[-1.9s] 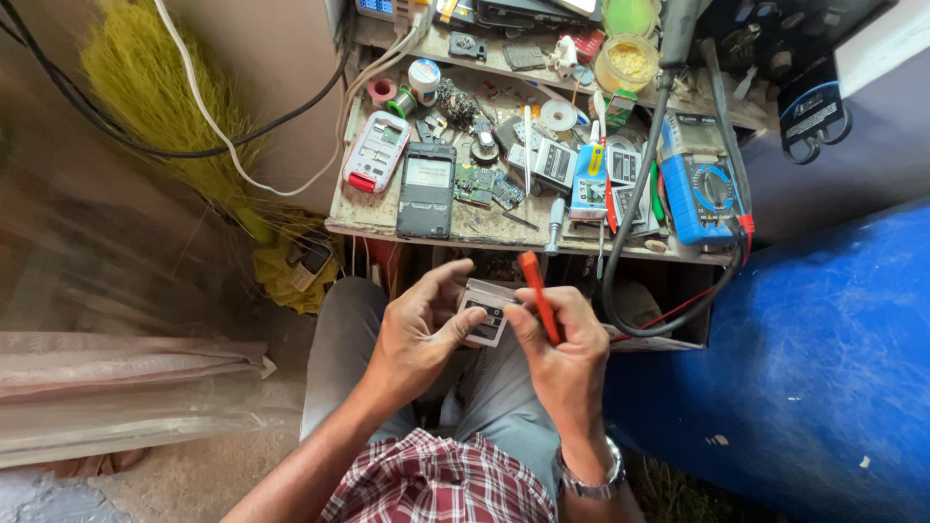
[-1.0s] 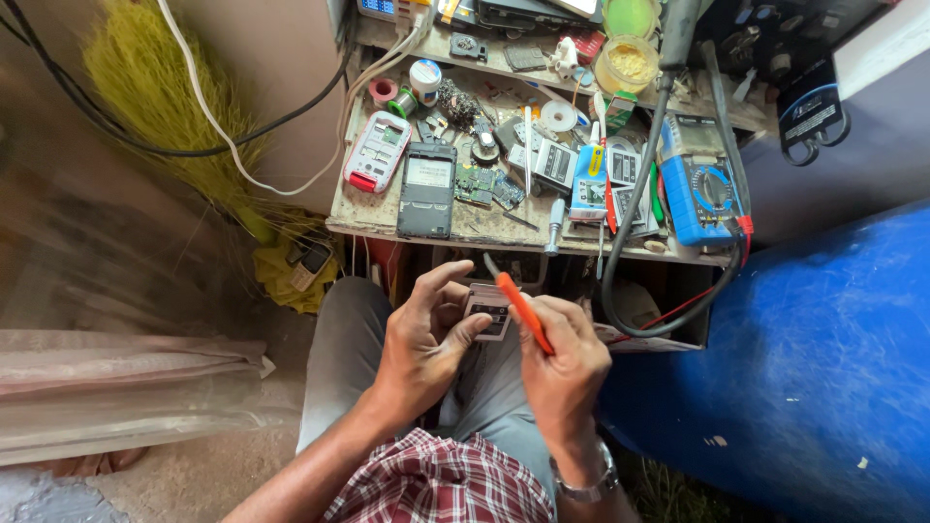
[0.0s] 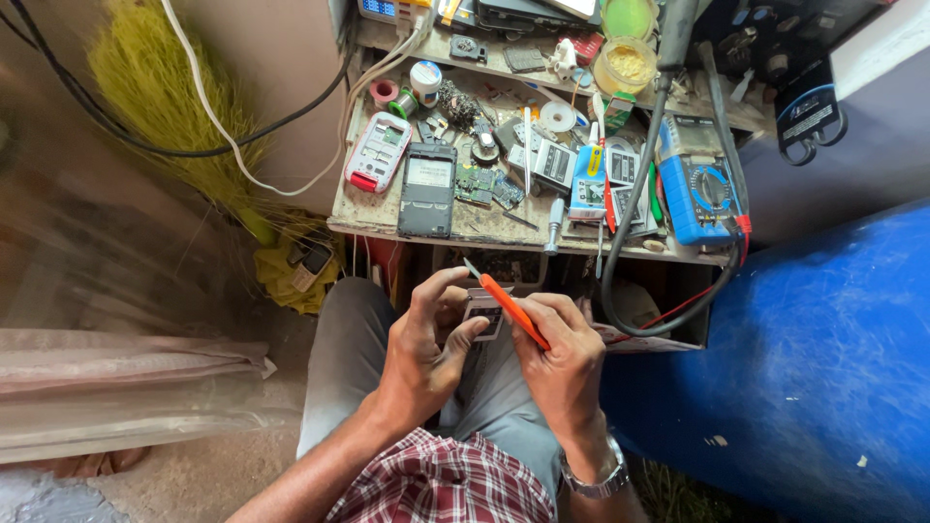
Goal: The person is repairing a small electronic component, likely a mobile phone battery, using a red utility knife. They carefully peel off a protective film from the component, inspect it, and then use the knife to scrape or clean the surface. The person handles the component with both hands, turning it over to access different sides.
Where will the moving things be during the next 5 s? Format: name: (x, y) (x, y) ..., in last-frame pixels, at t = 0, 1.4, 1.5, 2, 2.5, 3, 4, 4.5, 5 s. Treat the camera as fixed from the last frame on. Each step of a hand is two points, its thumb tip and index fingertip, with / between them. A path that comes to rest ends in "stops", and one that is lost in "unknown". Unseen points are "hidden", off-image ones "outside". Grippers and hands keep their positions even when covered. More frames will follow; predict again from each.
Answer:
white phone battery with black label: (485, 314) (487, 314) (487, 315) (497, 324) (497, 326) (495, 332) (498, 320) (501, 316) (509, 322)
red utility knife: (511, 308) (511, 308) (511, 311) (511, 367) (555, 291) (554, 302) (568, 312) (545, 314) (554, 296)
left hand: (479, 323)/(460, 268) (483, 321)/(463, 273) (484, 322)/(464, 266) (489, 329)/(489, 304) (492, 334)/(485, 289) (497, 339)/(505, 315) (522, 346)/(496, 324) (498, 320)/(489, 320) (511, 333)/(506, 326)
right hand: (512, 315)/(515, 298) (504, 314)/(518, 303) (505, 316)/(518, 303) (505, 349)/(513, 341) (527, 322)/(526, 309) (518, 326)/(517, 309) (522, 328)/(524, 318) (511, 334)/(512, 322) (534, 325)/(527, 324)

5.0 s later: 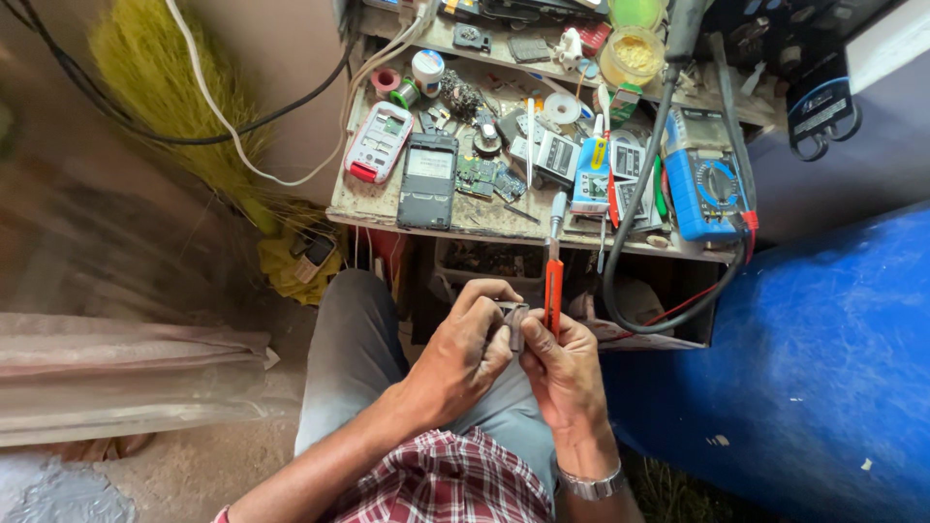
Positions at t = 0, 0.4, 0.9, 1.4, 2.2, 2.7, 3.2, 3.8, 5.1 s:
white phone battery with black label: (507, 321) (503, 314) (504, 314) (496, 314) (479, 326) (477, 325) (457, 286) (461, 270) (508, 272)
red utility knife: (554, 295) (549, 300) (560, 306) (565, 306) (546, 305) (550, 286) (499, 184) stops
left hand: (508, 332)/(503, 325) (510, 330)/(497, 319) (507, 323)/(497, 316) (499, 309)/(495, 271) (497, 298)/(491, 281) (480, 302)/(479, 293) (448, 281)/(427, 234) (454, 261)/(454, 245) (438, 214)/(402, 204)
right hand: (533, 324)/(526, 323) (516, 321)/(511, 319) (544, 323)/(522, 329) (518, 326)/(518, 317) (501, 324)/(493, 319) (523, 314)/(503, 308) (510, 202)/(506, 168) (478, 264)/(462, 260) (535, 275)/(522, 260)

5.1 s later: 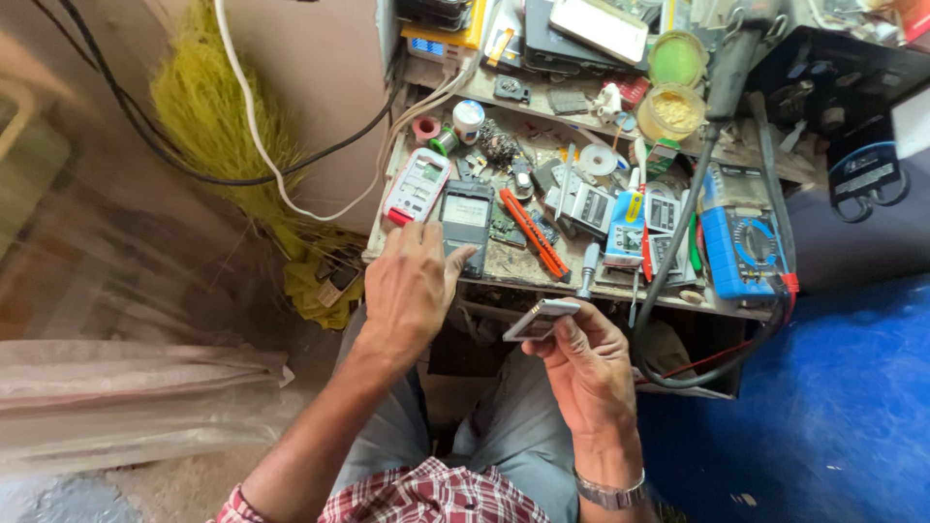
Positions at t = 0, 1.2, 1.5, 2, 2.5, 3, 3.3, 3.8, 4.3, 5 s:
white phone battery with black label: (539, 320) (490, 281) (489, 308) (486, 333) (482, 326) (492, 346) (490, 349) (490, 349) (488, 356) (479, 340)
black smartphone with open back: (464, 228) (485, 274) (486, 294) (486, 320) (483, 315) (492, 336) (490, 340) (490, 340) (487, 348) (477, 338)
left hand: (470, 254)/(435, 242) (452, 296)/(469, 244) (461, 320)/(473, 267) (458, 345)/(476, 299) (454, 332)/(470, 293) (458, 361)/(475, 316) (457, 363)/(476, 319) (457, 366)/(475, 322) (457, 367)/(476, 325) (450, 345)/(468, 312)
right hand: (567, 325)/(554, 308) (496, 306)/(493, 289) (488, 336)/(479, 317) (475, 360)/(473, 348) (483, 356)/(476, 336) (479, 370)/(474, 363) (479, 373)/(476, 364) (476, 375)/(476, 365) (479, 379)/(519, 359) (473, 368)/(505, 336)

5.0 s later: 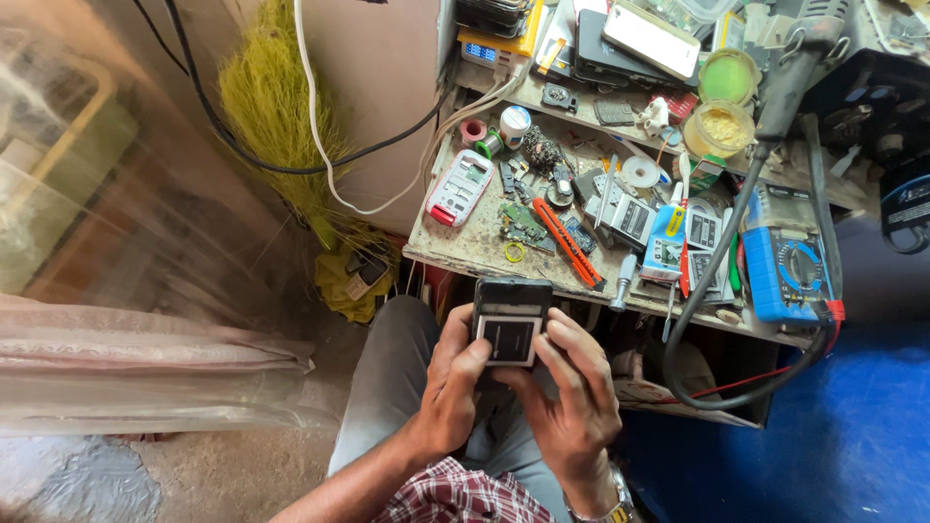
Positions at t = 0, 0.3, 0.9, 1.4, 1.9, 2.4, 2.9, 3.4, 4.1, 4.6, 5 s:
white phone battery with black label: (507, 340) (504, 325) (506, 336) (508, 352) (503, 348) (505, 348) (517, 364) (515, 367) (511, 382) stops
black smartphone with open back: (507, 337) (503, 329) (504, 342) (508, 356) (501, 358) (504, 355) (514, 365) (513, 367) (509, 389) stops
left hand: (478, 343)/(497, 312) (476, 329)/(494, 302) (477, 336)/(494, 312) (488, 337)/(501, 331) (489, 333)/(504, 330) (495, 344)/(485, 290) (504, 378)/(496, 304) (502, 379)/(496, 305) (494, 379)/(496, 317) (496, 391)/(500, 324) (497, 389)/(500, 323)
right hand: (499, 367)/(536, 337) (499, 352)/(533, 321) (530, 352)/(536, 321) (540, 348)/(537, 319) (521, 354)/(528, 314) (499, 377)/(542, 304) (507, 396)/(561, 318) (506, 400)/(559, 322) (504, 414)/(533, 358) stops

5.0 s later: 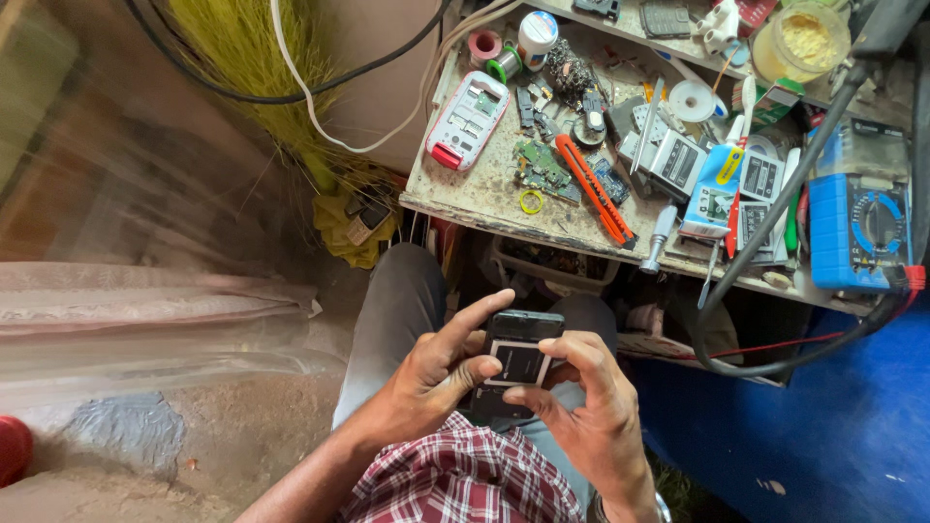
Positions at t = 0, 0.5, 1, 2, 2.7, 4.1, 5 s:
white phone battery with black label: (517, 363) (518, 364) (516, 363) (507, 349) (512, 339) stops
left hand: (501, 365)/(505, 289) (499, 366)/(503, 292) (496, 362)/(504, 291) (486, 340)/(490, 280) (492, 327)/(493, 282) (503, 351)/(493, 281) (481, 315)/(500, 289)
right hand: (510, 394)/(544, 338) (507, 395)/(544, 340) (509, 394)/(547, 338) (518, 385)/(538, 321) (546, 345)/(539, 311) (534, 350)/(532, 323) (539, 334)/(522, 324)

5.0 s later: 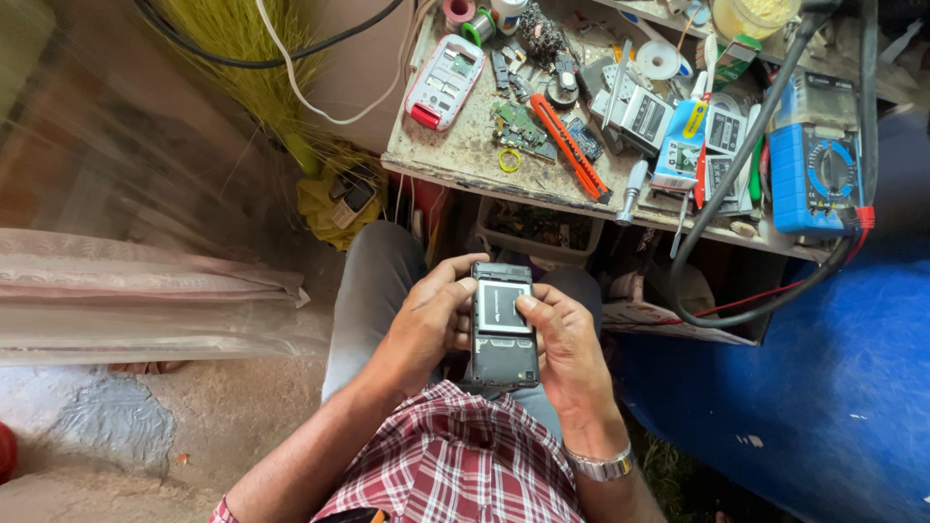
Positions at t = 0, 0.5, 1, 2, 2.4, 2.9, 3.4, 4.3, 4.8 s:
white phone battery with black label: (503, 307) (501, 309) (501, 318) (501, 318) (501, 323) (505, 344) (504, 342) (499, 331) (499, 334)
black smartphone with open back: (503, 323) (500, 326) (498, 332) (498, 333) (498, 336) (503, 345) (501, 346) (496, 339) (496, 337)
left hand: (469, 281)/(488, 260) (485, 305)/(486, 262) (492, 307)/(490, 267) (480, 290)/(492, 263) (480, 297)/(494, 264) (472, 338)/(498, 275) (471, 331)/(490, 274) (474, 310)/(486, 264) (473, 325)/(490, 267)
right hand: (525, 299)/(510, 292) (522, 303)/(509, 296) (517, 308)/(508, 300) (527, 303)/(509, 316) (530, 304)/(512, 309) (534, 340)/(518, 322) (532, 334)/(515, 315) (527, 325)/(510, 317) (523, 332)/(511, 320)

